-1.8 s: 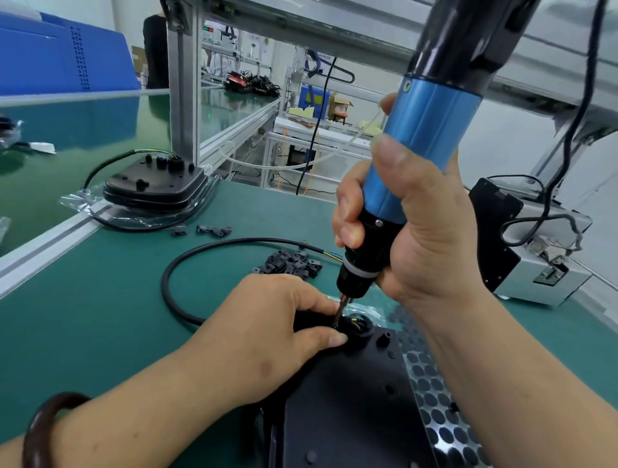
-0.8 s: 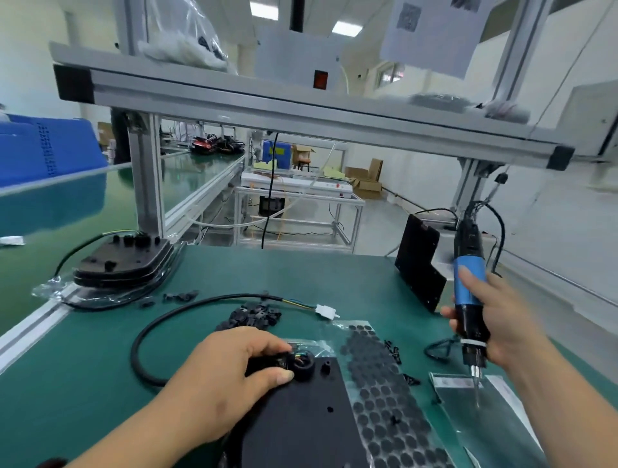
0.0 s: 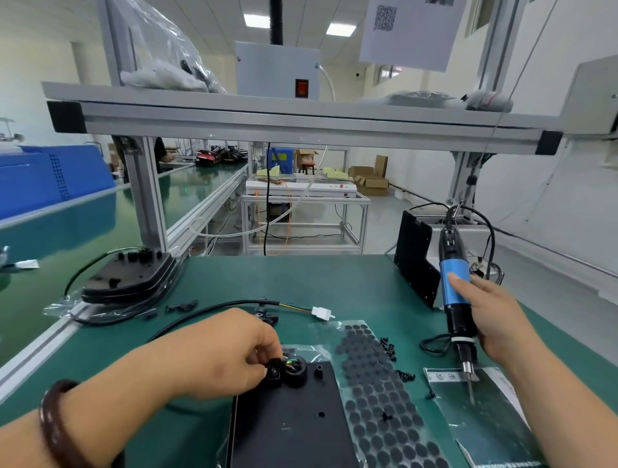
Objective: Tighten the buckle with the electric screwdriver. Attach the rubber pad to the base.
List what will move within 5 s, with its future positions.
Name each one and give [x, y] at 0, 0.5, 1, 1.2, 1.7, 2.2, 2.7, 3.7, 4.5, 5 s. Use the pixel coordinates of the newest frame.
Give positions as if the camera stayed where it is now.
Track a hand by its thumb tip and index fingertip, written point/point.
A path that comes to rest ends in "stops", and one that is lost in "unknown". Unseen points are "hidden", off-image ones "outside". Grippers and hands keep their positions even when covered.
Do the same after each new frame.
blue and black electric screwdriver: [456, 285] [462, 286] [481, 289] [480, 291] [498, 294] stops
black plastic base with cable: [290, 426] [290, 426] [290, 426] [290, 426] [290, 426] [290, 426] [290, 426] [290, 426] [290, 426] [282, 464]
clear sheet of round black rubber pads: [380, 405] [380, 405] [380, 405] [380, 405] [367, 378] [358, 380] [359, 382] [384, 412] stops
small round black rubber pad: hidden hidden hidden hidden hidden [349, 312] [353, 310] [343, 291] [355, 311] [312, 418]
left hand: [266, 362]/[285, 358] [261, 363]/[288, 350] [274, 303]/[285, 303] [328, 324]/[331, 312] [344, 325]/[347, 322] [338, 314]/[346, 320] [341, 308]/[351, 319] [316, 307]/[336, 278] [300, 347]/[302, 289] outside
right hand: [447, 274]/[443, 279] [453, 266]/[447, 268] [476, 262]/[478, 287] [482, 265]/[489, 289] [353, 324]/[347, 323] [347, 312]/[341, 315] [355, 310]/[354, 322] [362, 289]/[353, 295] [352, 307]/[360, 323] [308, 415]/[325, 432]

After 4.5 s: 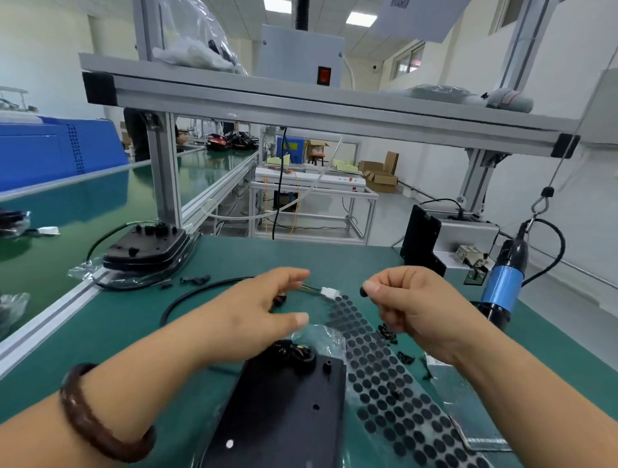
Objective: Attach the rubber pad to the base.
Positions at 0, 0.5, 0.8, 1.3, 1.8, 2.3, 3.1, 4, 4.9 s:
black plastic base with cable: [285, 420] [287, 425] [274, 430] stops
small round black rubber pad: [364, 291] [319, 383] [313, 378] [312, 379] [313, 379] [309, 382] [311, 382] hidden hidden
left hand: [312, 319]/[315, 267] [265, 423]/[271, 437] outside/[298, 453] outside/[297, 434] outside/[296, 438] outside/[297, 445] outside/[318, 385] outside/[331, 362] [100, 217]/[68, 157]
right hand: [361, 288]/[368, 302] [315, 380]/[331, 395] [309, 371]/[326, 390] [308, 365]/[318, 389] [311, 372]/[319, 387] [305, 375]/[312, 393] [311, 373]/[311, 396] [348, 305]/[353, 335] [291, 182]/[289, 198]

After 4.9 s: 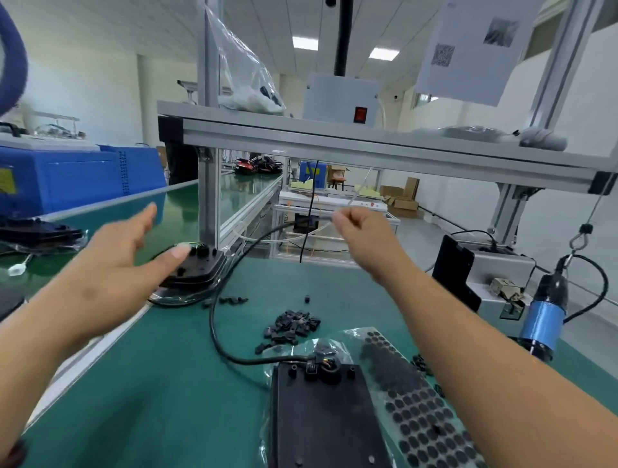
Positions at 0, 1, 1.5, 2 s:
black plastic base with cable: [323, 425] [339, 454] [312, 415] outside
right hand: [335, 213]/[332, 228] [382, 407]/[365, 373] [346, 363]/[332, 336] outside

